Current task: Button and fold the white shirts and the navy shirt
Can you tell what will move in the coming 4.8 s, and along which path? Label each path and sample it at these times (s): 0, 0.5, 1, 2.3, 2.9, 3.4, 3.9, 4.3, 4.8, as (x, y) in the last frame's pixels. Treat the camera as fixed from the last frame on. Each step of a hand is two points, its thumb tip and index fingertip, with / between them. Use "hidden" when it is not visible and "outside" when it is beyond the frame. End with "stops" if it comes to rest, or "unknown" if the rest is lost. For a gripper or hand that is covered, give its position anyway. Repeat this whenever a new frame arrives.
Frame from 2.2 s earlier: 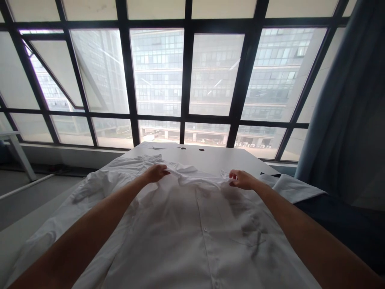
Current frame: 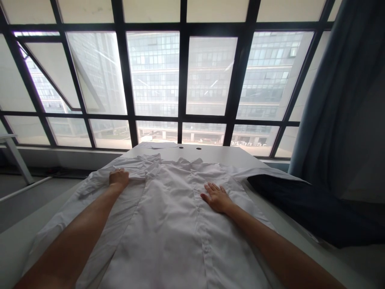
white button-up shirt: (188, 221) (187, 222) (188, 227) (190, 230) (193, 233) (195, 240) (195, 233) (196, 226) (195, 229)
left hand: (128, 178)/(127, 179) (144, 158)/(148, 152) (165, 186)/(177, 187) (165, 180)/(166, 174) (163, 188)/(166, 180) (152, 188)/(156, 188) unknown

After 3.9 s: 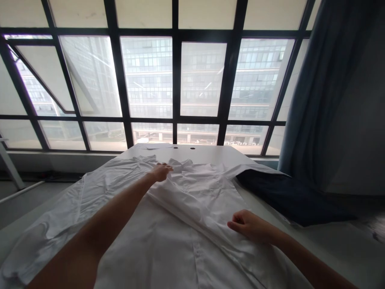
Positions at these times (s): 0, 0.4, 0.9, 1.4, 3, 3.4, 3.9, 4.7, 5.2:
white button-up shirt: (186, 225) (186, 216) (186, 219) (185, 222) (186, 219) (188, 220) (179, 209) (181, 225) (178, 241)
right hand: (225, 223)/(240, 230) (230, 202)/(231, 219) (229, 216)/(232, 212) (230, 215)/(229, 215) (209, 236)/(202, 216) (213, 205)/(211, 197) unknown

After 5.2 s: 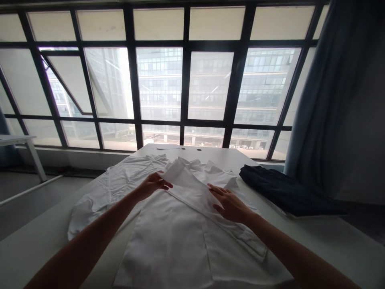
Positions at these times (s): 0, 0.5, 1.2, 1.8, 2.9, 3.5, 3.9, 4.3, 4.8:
white button-up shirt: (192, 217) (194, 219) (195, 219) (191, 208) (192, 217) (197, 223) (202, 225) (213, 226) (207, 224)
left hand: (168, 183)/(168, 182) (162, 223)/(164, 221) (185, 257)/(196, 231) (183, 233)/(193, 215) (182, 230)/(188, 213) (149, 214)/(144, 197) (171, 207)/(176, 194) (200, 231)/(204, 220) (188, 225)/(192, 210)
right hand: (214, 206)/(206, 190) (213, 216)/(206, 214) (221, 210)/(223, 199) (208, 181)/(211, 176) (226, 187)/(228, 182) (243, 199)/(244, 193) (246, 203)/(242, 194) (246, 204)/(241, 193) unknown

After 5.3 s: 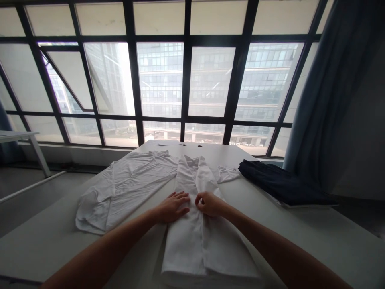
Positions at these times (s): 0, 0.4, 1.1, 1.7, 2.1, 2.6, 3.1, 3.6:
white button-up shirt: (197, 211) (197, 211) (199, 200) (200, 193) (195, 196) (197, 192) (196, 193) (196, 195)
left hand: (189, 210)/(192, 200) (189, 211)/(191, 200) (212, 183)/(210, 177) (211, 165)/(208, 162) (206, 164)/(206, 163) (193, 162)/(188, 166) (189, 160)/(188, 158) (187, 161)/(184, 159)
right hand: (199, 207)/(195, 206) (198, 213)/(197, 205) (198, 234)/(193, 211) (190, 227)/(190, 217) unknown

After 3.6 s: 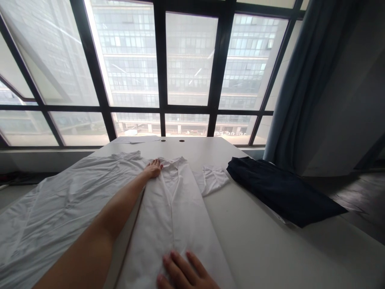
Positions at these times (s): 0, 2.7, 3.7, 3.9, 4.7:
white button-up shirt: (172, 218) (169, 225) (163, 232) (166, 227) (172, 220)
left hand: (163, 164)/(160, 161) (142, 209)/(135, 218) (168, 259)/(171, 231) (164, 254)/(161, 223) (154, 191)/(151, 181)
right hand: outside/(160, 278) (197, 204)/(198, 210) (171, 252)/(166, 223) (171, 252)/(176, 220) (174, 187)/(179, 177)

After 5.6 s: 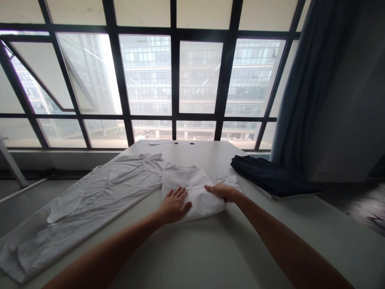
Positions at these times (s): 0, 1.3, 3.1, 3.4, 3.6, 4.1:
white button-up shirt: (191, 193) (271, 173) (276, 177) stops
white button-up shirt: (102, 194) (102, 194) (172, 217) (172, 214) (171, 214) (189, 199)
left hand: (191, 202)/(188, 191) (176, 196)/(174, 188) (210, 204)/(212, 208) (166, 188)/(166, 179) (157, 194)/(155, 182) (156, 178)/(155, 173)
right hand: (204, 186)/(210, 190) (242, 167)/(246, 171) (241, 148)/(244, 144) (209, 185)/(210, 181) (204, 185)/(210, 183) (205, 166)/(213, 165)

